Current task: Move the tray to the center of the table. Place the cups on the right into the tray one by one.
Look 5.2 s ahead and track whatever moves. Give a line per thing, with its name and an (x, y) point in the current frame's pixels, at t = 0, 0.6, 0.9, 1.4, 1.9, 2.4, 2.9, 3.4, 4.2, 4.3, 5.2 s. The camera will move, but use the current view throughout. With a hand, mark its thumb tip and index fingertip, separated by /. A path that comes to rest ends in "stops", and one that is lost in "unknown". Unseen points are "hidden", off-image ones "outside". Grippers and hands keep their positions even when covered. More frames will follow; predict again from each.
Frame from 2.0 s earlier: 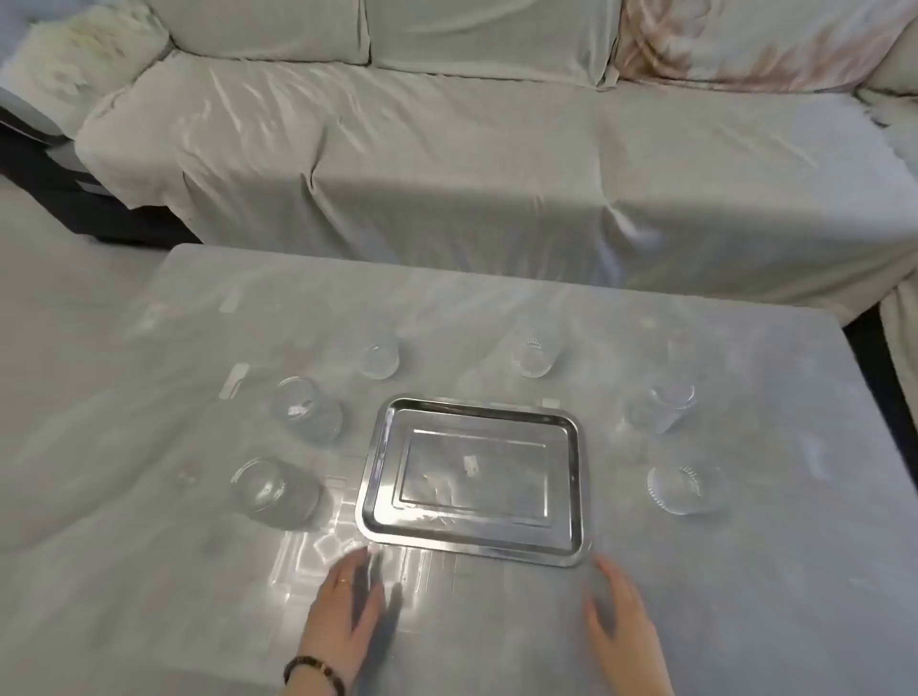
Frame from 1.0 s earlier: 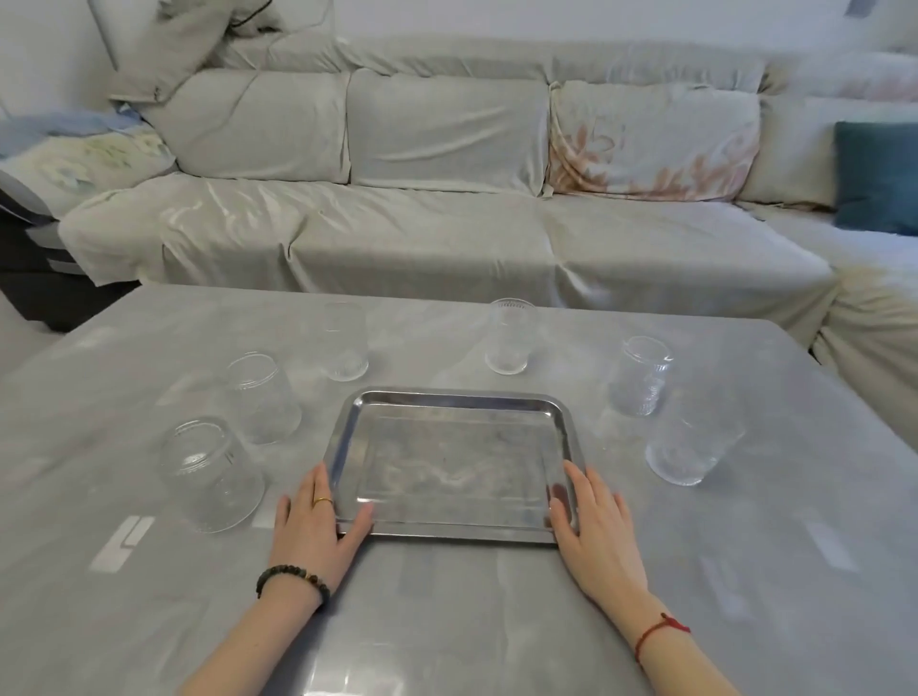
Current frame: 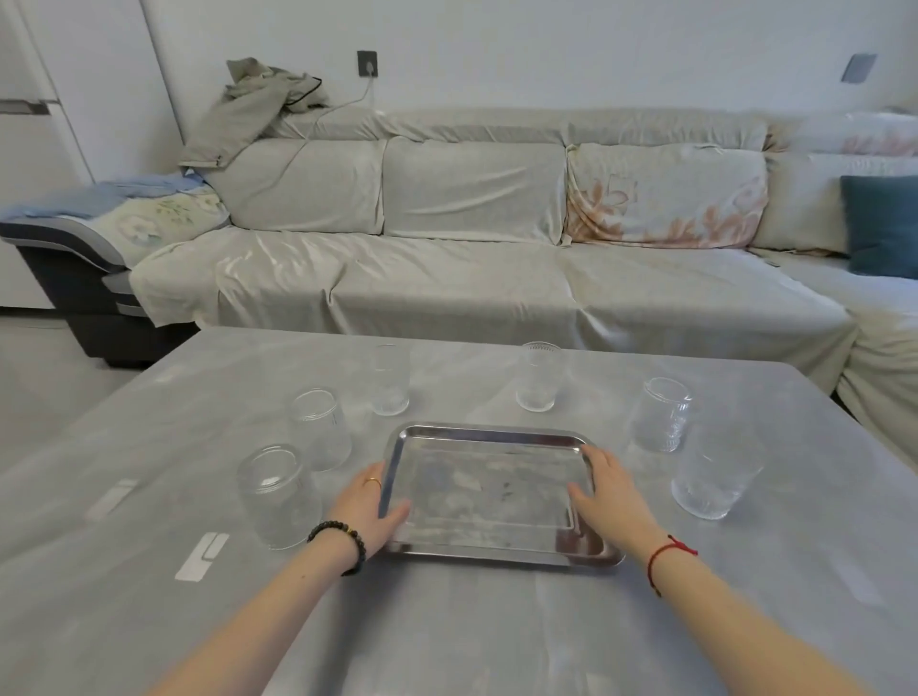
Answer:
clear ribbed glass cup: (716, 472) (716, 472) (719, 462) (610, 405) (452, 413) (431, 431) stops
clear ribbed glass cup: (539, 376) (539, 376) (539, 376) (539, 376) (539, 376) (539, 376) (539, 376) (539, 376) (539, 375) (541, 372) (515, 430)
left hand: (410, 498)/(394, 463) (696, 488)/(653, 425) (740, 501)/(682, 439) (604, 413)/(567, 386) (472, 447)/(441, 400) (447, 443)/(423, 410) (396, 478)/(375, 452) (376, 501)/(371, 469) (528, 388)/(505, 372) (540, 378)/(506, 363) (493, 445)/(491, 463)
right hand: (571, 484)/(581, 446) (679, 483)/(766, 439) (678, 486)/(726, 459) (609, 429)/(623, 359) (434, 420)/(464, 362) (413, 447)/(436, 405) (586, 502)/(603, 467) (596, 504)/(604, 480) (517, 393)/(552, 368) (515, 395)/(540, 377) (492, 440)/(513, 380)

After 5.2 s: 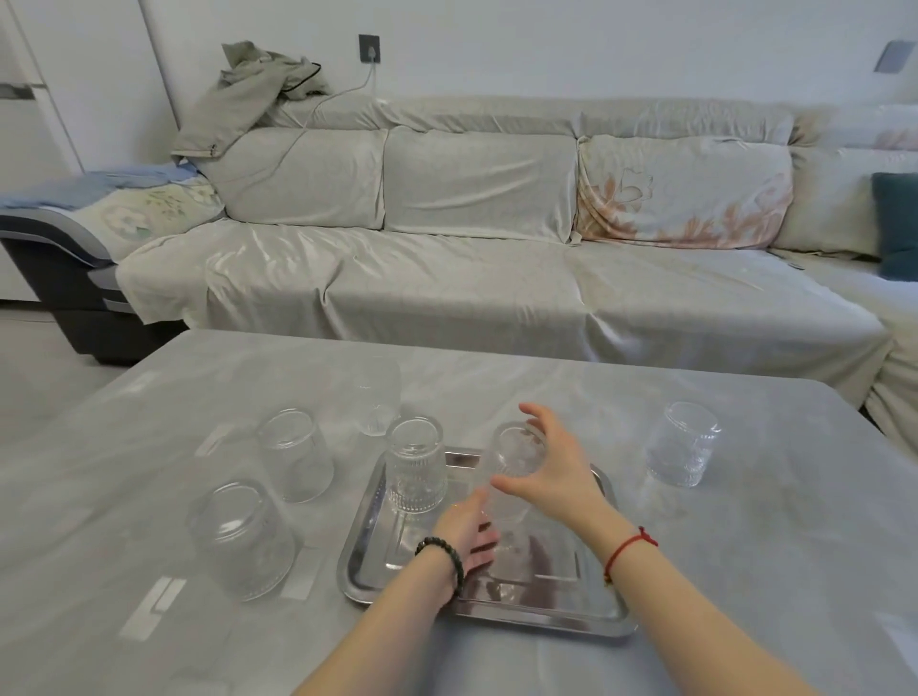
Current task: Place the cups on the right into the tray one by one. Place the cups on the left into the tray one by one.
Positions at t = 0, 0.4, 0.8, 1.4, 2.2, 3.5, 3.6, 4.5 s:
clear ribbed glass cup: (515, 466) (488, 476) (490, 471) stops
clear ribbed glass cup: (683, 443) (683, 443) (683, 443) (683, 443) (667, 426) (565, 478) stops
left hand: (489, 481)/(488, 498) (488, 512)/(457, 464) (483, 529)/(462, 463) (471, 547)/(447, 489) (353, 552)/(352, 511) (355, 553)/(351, 510) (355, 552)/(351, 509) (268, 525)/(197, 476)
right hand: (488, 478)/(514, 406) (463, 482)/(497, 411) (481, 507)/(511, 458) (638, 460)/(670, 427) (635, 426)/(677, 391) (462, 506)/(516, 468) (466, 498)/(518, 466) (233, 588)/(283, 488)

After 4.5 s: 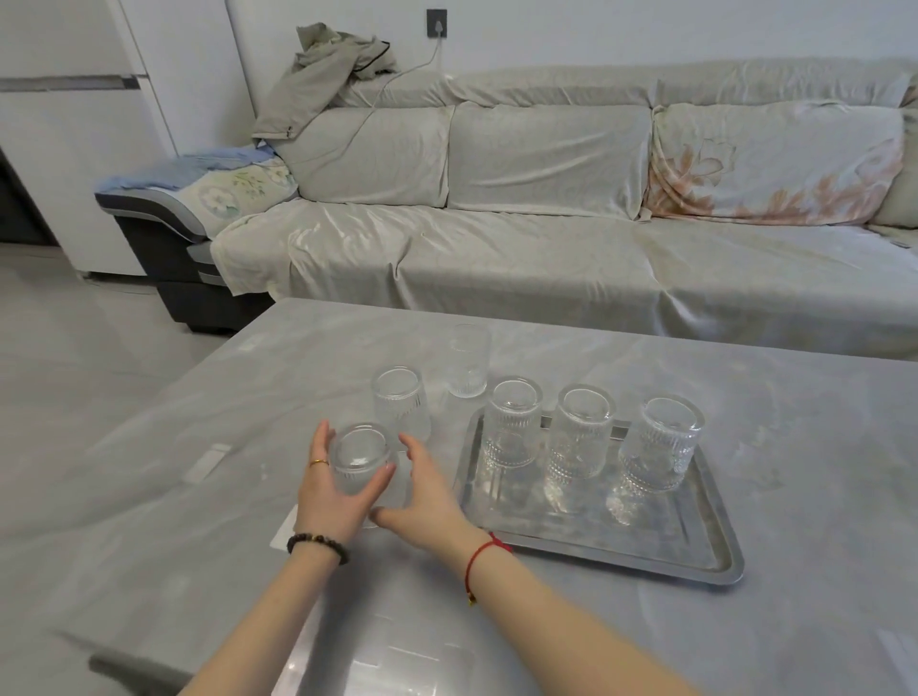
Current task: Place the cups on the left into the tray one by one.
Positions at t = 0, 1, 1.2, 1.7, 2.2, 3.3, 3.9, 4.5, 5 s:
clear ribbed glass cup: (363, 471) (509, 472) stops
clear ribbed glass cup: (402, 406) (402, 406) (402, 406) (402, 406) (399, 406) (604, 478) (590, 491) stops
clear ribbed glass cup: (468, 363) (468, 363) (468, 363) (468, 363) (468, 363) (468, 363) (468, 363) (462, 356) (623, 341)
left hand: (392, 463)/(330, 419) (462, 515)/(450, 474) (463, 518)/(449, 474) (467, 518)/(460, 478) (454, 511)/(448, 470) (444, 506)/(432, 465) (446, 418)/(423, 393) (485, 350)/(438, 326) (602, 303)/(619, 319)
right hand: (368, 513)/(400, 434) (479, 492)/(524, 435) (479, 494)/(522, 437) (430, 466)/(450, 398) (371, 414)/(422, 361) (571, 484)/(617, 435) (560, 512)/(596, 443) (679, 523)/(690, 473) (613, 394)/(608, 362)

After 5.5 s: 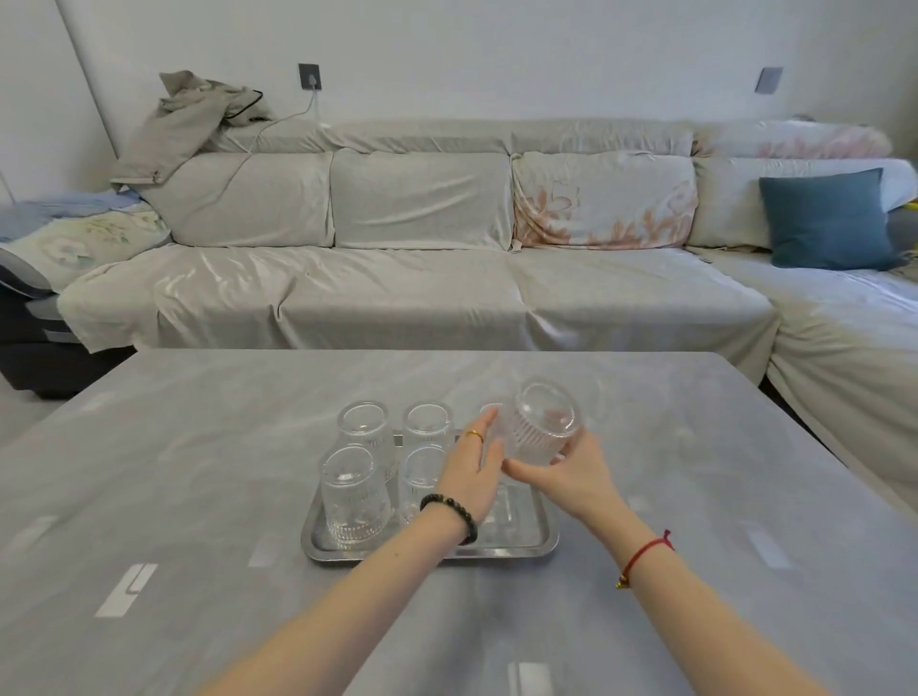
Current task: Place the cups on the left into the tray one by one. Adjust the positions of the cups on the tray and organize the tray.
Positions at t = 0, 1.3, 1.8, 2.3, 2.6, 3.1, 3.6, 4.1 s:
clear ribbed glass cup: (539, 425) (497, 494) stops
left hand: (499, 434)/(490, 403) (420, 515)/(430, 490) (392, 511)/(397, 482) (373, 491)/(330, 459) (372, 492)/(331, 458) (321, 461)/(330, 451) (307, 498)/(312, 490) (327, 541)/(311, 500)
right hand: (497, 463)/(518, 420) (494, 519)/(513, 462) (433, 553)/(444, 493) (473, 509)/(524, 449) (474, 505)/(528, 457) (518, 383)/(517, 384) (506, 404)/(504, 396) (540, 547)/(562, 499)

